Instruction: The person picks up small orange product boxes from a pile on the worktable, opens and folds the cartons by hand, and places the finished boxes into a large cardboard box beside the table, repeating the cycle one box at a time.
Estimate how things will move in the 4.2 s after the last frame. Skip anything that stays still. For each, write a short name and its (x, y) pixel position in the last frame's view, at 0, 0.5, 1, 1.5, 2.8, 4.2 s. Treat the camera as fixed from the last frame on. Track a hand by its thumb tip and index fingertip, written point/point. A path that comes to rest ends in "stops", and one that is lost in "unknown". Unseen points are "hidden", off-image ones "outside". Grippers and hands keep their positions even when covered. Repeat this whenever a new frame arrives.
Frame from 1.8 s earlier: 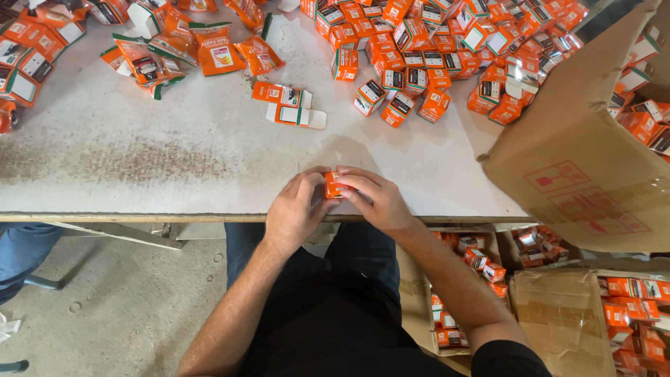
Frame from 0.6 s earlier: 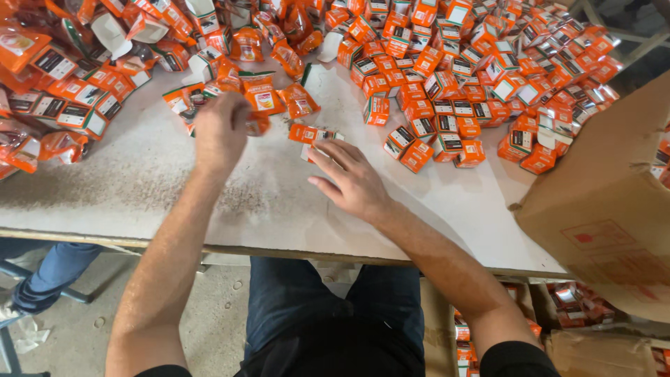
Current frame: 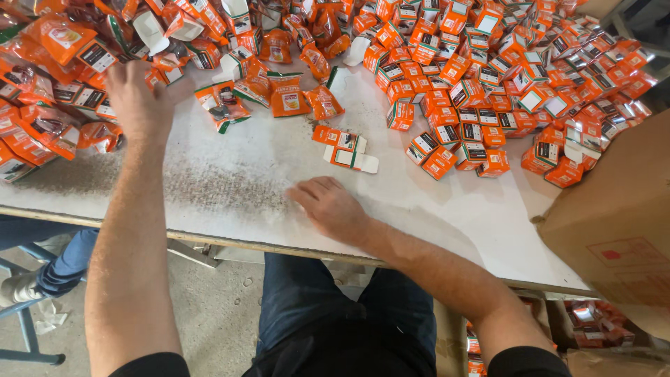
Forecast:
orange plastic packet: (319, 173) (352, 220) (403, 216) (402, 224) (382, 223) hidden
small orange product box: (232, 67) (230, 36) (368, 226) (365, 210) (370, 211) (376, 230)
left hand: (157, 84)/(147, 62) (233, 46)/(230, 41) (342, 230)/(354, 216) (363, 229)/(356, 206) (370, 236)/(368, 208) (368, 244)/(362, 228)
right hand: (304, 209)/(293, 191) (347, 222)/(346, 218) (375, 208)/(378, 192) (377, 221)/(386, 204) (369, 229)/(378, 207) (378, 238)/(376, 219)

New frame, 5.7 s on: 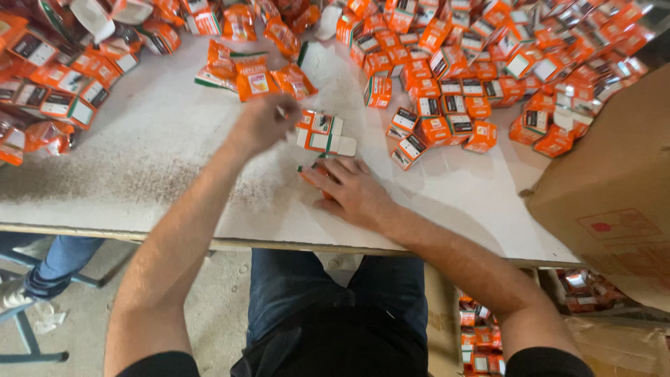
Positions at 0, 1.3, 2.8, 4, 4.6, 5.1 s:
orange plastic packet: (319, 178) (349, 226) (372, 225) (350, 204) hidden hidden
small orange product box: (131, 10) (333, 195) (348, 207) (347, 210) (350, 207) (352, 205)
left hand: (300, 113)/(298, 113) (322, 206)/(327, 185) (347, 235)/(332, 218) (353, 230)/(346, 199) (349, 227)/(346, 204) (349, 233)/(349, 218)
right hand: (316, 209)/(303, 171) (329, 233)/(322, 198) (366, 200)/(363, 188) (359, 223)/(356, 205) (353, 226)/(355, 205) (361, 225)/(356, 210)

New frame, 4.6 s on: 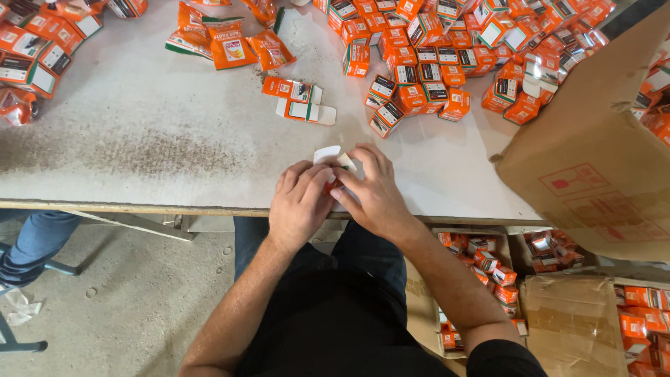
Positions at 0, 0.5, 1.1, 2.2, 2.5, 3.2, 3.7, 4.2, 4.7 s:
small orange product box: (331, 172) (333, 170) (334, 179) (374, 129) stops
orange plastic packet: (269, 49) (269, 49) (269, 49) (269, 49) (274, 37) (300, 137) (319, 149) (340, 163) (361, 177)
flattened orange carton: (298, 101) (298, 101) (298, 101) (298, 101) (298, 101) (289, 94) (277, 129) (284, 135) (289, 131)
orange carton with open white flap: outside outside outside outside outside outside outside (259, 79) (331, 178)
left hand: (330, 193)/(327, 170) (331, 200)/(330, 184) (328, 196)/(320, 175) (278, 103)/(273, 77) (268, 46)/(267, 37) outside outside (271, 135)/(254, 106) (306, 198)/(315, 186)
right hand: (334, 193)/(336, 172) (342, 192)/(337, 177) (339, 190)/(333, 169) (370, 147)/(381, 121) (331, 163)/(334, 139) (287, 155)/(292, 123) (301, 149)/(299, 141) (306, 133)/(319, 138) (344, 173)/(346, 161)

